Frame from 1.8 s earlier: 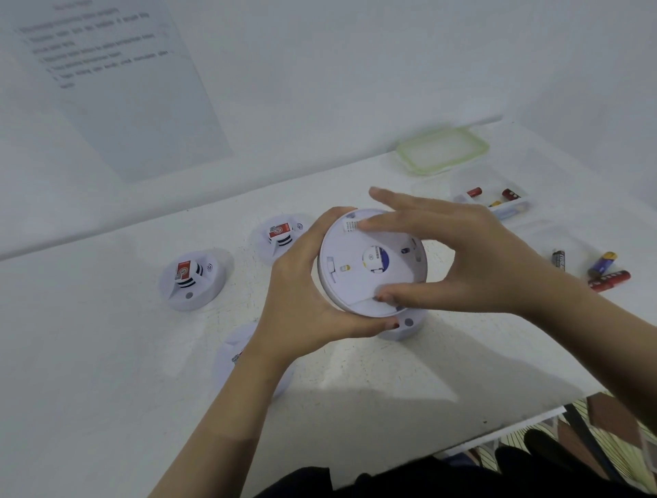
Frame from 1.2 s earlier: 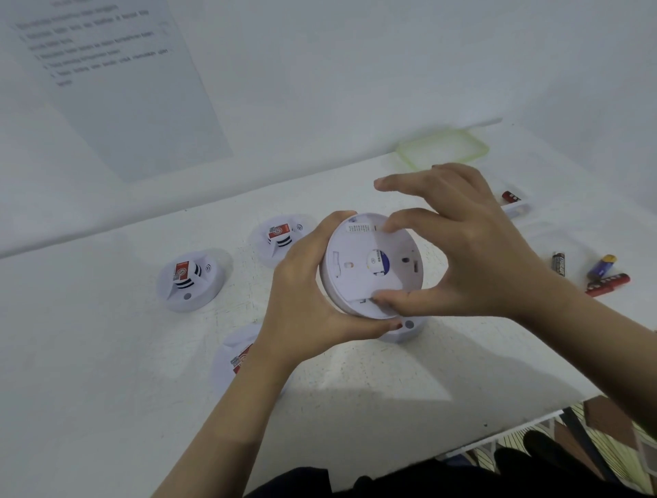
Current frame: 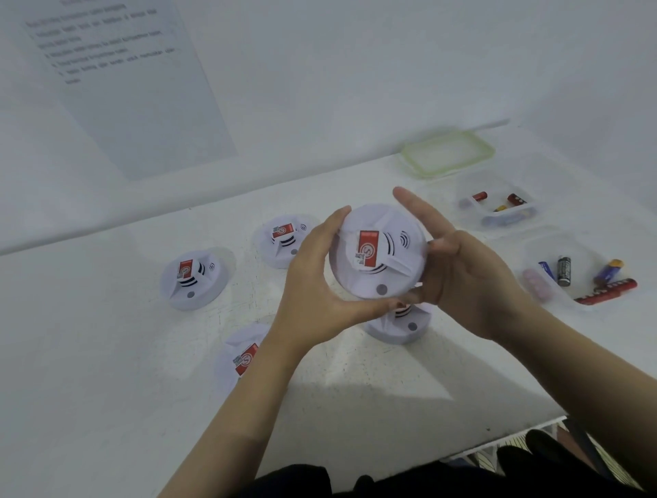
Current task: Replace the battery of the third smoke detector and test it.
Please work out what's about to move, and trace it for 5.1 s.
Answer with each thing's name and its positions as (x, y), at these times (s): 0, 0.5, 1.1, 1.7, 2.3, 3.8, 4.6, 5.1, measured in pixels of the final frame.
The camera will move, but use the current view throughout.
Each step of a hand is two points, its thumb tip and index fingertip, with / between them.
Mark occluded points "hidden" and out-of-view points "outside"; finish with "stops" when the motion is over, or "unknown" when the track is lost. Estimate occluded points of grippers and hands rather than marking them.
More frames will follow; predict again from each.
white round smoke detector: (378, 252) (380, 254) (385, 261) (382, 263) (380, 266) (380, 278) stops
left hand: (398, 297)/(353, 211) (404, 295)/(352, 217) (404, 303)/(356, 225) (396, 312)/(357, 228) (396, 308)/(359, 228) (369, 326)/(359, 238) (364, 318)/(358, 238) (365, 317)/(358, 237)
right hand: (412, 251)/(389, 194) (386, 289)/(387, 211) (395, 293)/(388, 222) (395, 296)/(387, 222) (391, 301)/(382, 224) (401, 306)/(390, 238) (407, 306)/(391, 240) (408, 303)/(392, 240)

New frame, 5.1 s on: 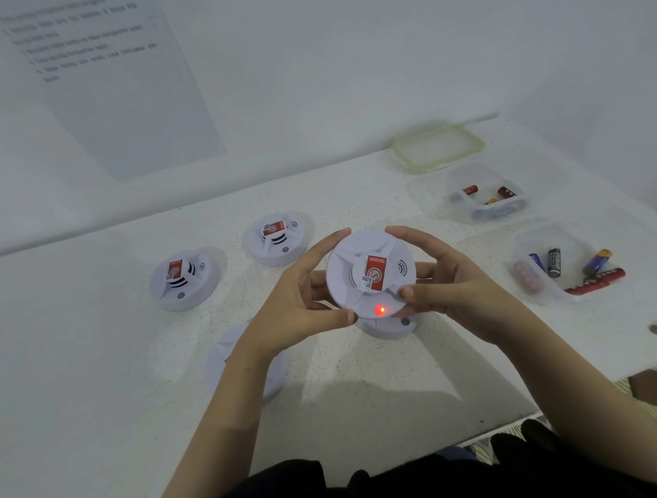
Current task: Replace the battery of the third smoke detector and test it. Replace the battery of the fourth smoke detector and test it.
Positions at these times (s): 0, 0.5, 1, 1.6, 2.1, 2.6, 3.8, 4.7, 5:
white round smoke detector: (371, 274) (369, 272) (367, 270) (366, 258) (367, 201) (375, 215) (379, 203) stops
white round smoke detector: (276, 238) (276, 238) (276, 238) (276, 238) (276, 238) (276, 238) (275, 203) (315, 195) (318, 222)
white detector back plate: hidden hidden hidden hidden hidden hidden hidden (318, 193) (323, 218)
left hand: (357, 313)/(349, 233) (356, 312)/(346, 232) (355, 311)/(345, 231) (358, 309)/(338, 233) (371, 236)/(341, 187) (382, 239)/(354, 210) (284, 239)/(245, 185) (328, 246)/(283, 159) (345, 275)/(307, 177)
right hand: (399, 298)/(382, 235) (398, 295)/(384, 237) (398, 293)/(384, 235) (401, 293)/(388, 227) (391, 219)/(389, 184) (390, 229)/(397, 203) (292, 209)/(286, 180) (327, 199)/(314, 151) (330, 234)/(307, 188)

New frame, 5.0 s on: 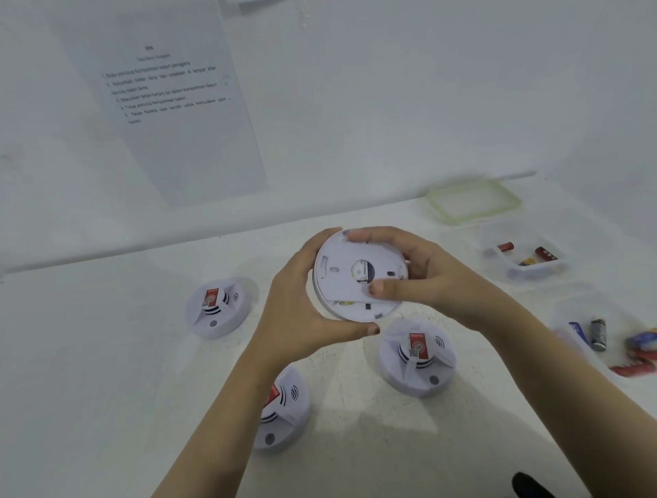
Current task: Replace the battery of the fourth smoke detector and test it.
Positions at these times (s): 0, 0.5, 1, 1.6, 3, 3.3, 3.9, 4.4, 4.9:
white round smoke detector: (359, 276) (355, 298) (349, 304) (305, 306) (366, 305) (393, 306) (440, 304) (505, 283) (602, 277)
white detector back plate: (362, 271) (357, 292) (353, 296) (337, 277) hidden hidden hidden (357, 313) (357, 313)
blue battery with red end: hidden hidden hidden (332, 313) (384, 297) (407, 300) (452, 300) (568, 332) (610, 349)
blue battery with red end: hidden hidden hidden (321, 314) (376, 301) (402, 303) (447, 302) (509, 283) (601, 279)
left hand: (380, 330)/(351, 232) (368, 348)/(350, 261) (365, 351)/(343, 259) (329, 353)/(308, 273) (390, 357)/(359, 262) (416, 352)/(386, 260) (460, 344)/(428, 262) (532, 332)/(480, 244) (619, 326)/(587, 236)
right hand: (369, 287)/(350, 241) (370, 331)/(335, 269) (366, 335)/(329, 265) (349, 309)/(330, 262) (386, 308)/(380, 279) (407, 308)/(407, 283) (462, 284)/(465, 281) (592, 314)/(608, 315) (628, 293)/(613, 245)

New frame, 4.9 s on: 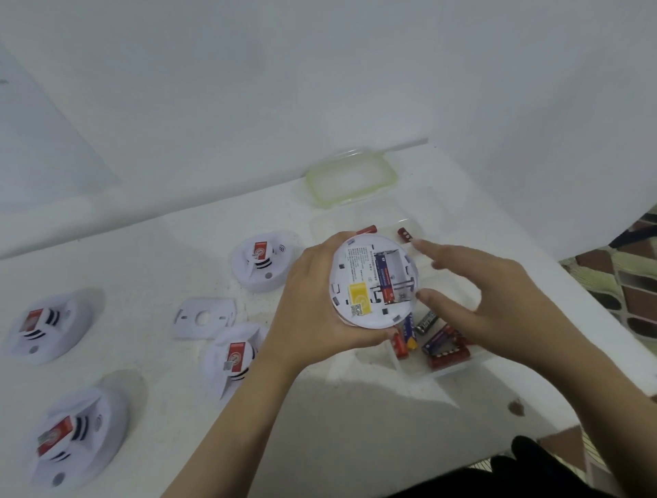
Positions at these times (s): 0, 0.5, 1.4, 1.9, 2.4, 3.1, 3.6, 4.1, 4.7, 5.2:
white round smoke detector: (374, 280) (409, 276) (412, 281) (377, 256) (354, 232) (352, 233) (362, 238) (372, 240) (360, 228) (335, 234)
blue battery with red end: (385, 278) (410, 275) (415, 288) (407, 331) stops
red AA battery: (404, 235) (404, 235) (404, 235) (404, 235) (397, 220) (382, 192) (380, 226) (395, 229) (378, 219) (347, 222)
left hand: (399, 328)/(373, 233) (435, 316)/(397, 228) (443, 323)/(406, 235) (409, 293)/(353, 215) (388, 262)/(327, 198) (383, 261)/(323, 201) (396, 268)/(340, 202) (409, 268)/(342, 200) (394, 254)/(331, 195) (368, 257)/(306, 208)
right hand: (411, 291)/(406, 238) (422, 289)/(403, 225) (451, 300)/(416, 274) (451, 278)/(435, 274) (403, 225)/(406, 220) (383, 190)/(377, 182) (382, 214)/(366, 203) (395, 211)/(373, 203) (390, 211)/(370, 185) (373, 227)/(363, 226)

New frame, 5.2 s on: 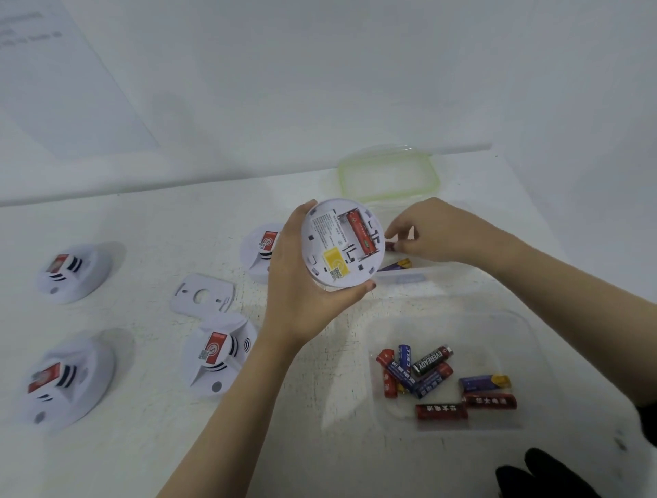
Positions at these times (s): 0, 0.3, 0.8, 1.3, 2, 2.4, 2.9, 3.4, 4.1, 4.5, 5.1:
white round smoke detector: (343, 243) (340, 244) (343, 254) (337, 277) (190, 337) (55, 355) outside (20, 335) (38, 336) (26, 340) (35, 338)
white detector back plate: (202, 296) (202, 296) (202, 296) (202, 296) hidden hidden (188, 301) (101, 278) (49, 333) (36, 344) (21, 340)
red AA battery: (361, 232) (359, 232) (365, 235) (364, 268) (192, 333) (40, 352) outside (4, 336) hidden hidden hidden
red AA battery: (390, 246) (386, 240) (366, 249) (351, 270) (213, 323) (85, 340) (14, 334) (51, 325) hidden hidden hidden
left hand: (373, 278)/(318, 208) (371, 277)/(321, 210) (381, 290)/(331, 215) (372, 320)/(313, 227) (229, 398)/(173, 276) (101, 408)/(50, 302) (13, 407)/outside (42, 391)/(23, 285) (54, 406)/(36, 283) (42, 406)/(21, 283) (40, 408)/(36, 281)
right hand: (394, 241)/(385, 237) (391, 234)/(392, 233) (386, 253)/(374, 245) (349, 295)/(344, 218) (215, 356)/(203, 267) (143, 290)/(120, 279) (181, 312)/(201, 296) (83, 310)/(106, 256) (55, 359)/(40, 299) (26, 381)/(43, 304) (14, 375)/(22, 292)

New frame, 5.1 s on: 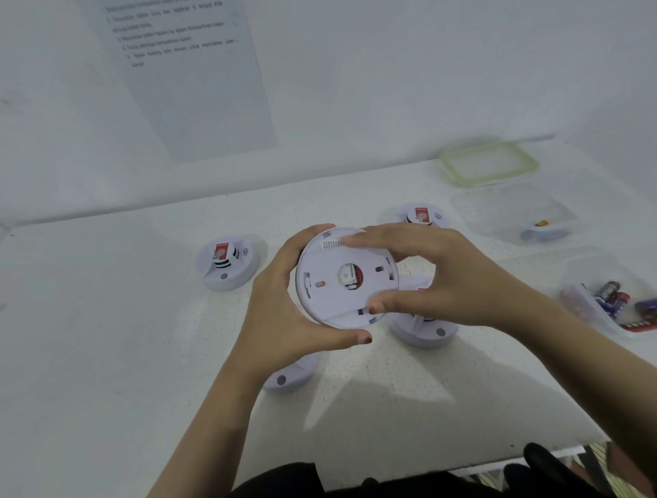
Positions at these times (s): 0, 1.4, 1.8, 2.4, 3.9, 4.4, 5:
white round smoke detector: (347, 278) (353, 281) (352, 281) (357, 277) (357, 264) (365, 265) (373, 258)
white detector back plate: (350, 276) (355, 278) (354, 276) (364, 272) (367, 260) (381, 263) hidden
left hand: (368, 336)/(335, 231) (369, 342)/(342, 232) (364, 344)/(342, 232) (378, 336)/(351, 226) (392, 313)/(339, 210) (403, 313)/(361, 207) (379, 303)/(344, 220)
right hand: (366, 300)/(345, 235) (372, 311)/(352, 239) (378, 304)/(348, 242) (365, 304)/(359, 239) (346, 284)/(350, 211) (341, 297)/(361, 206) (419, 240)/(384, 205)

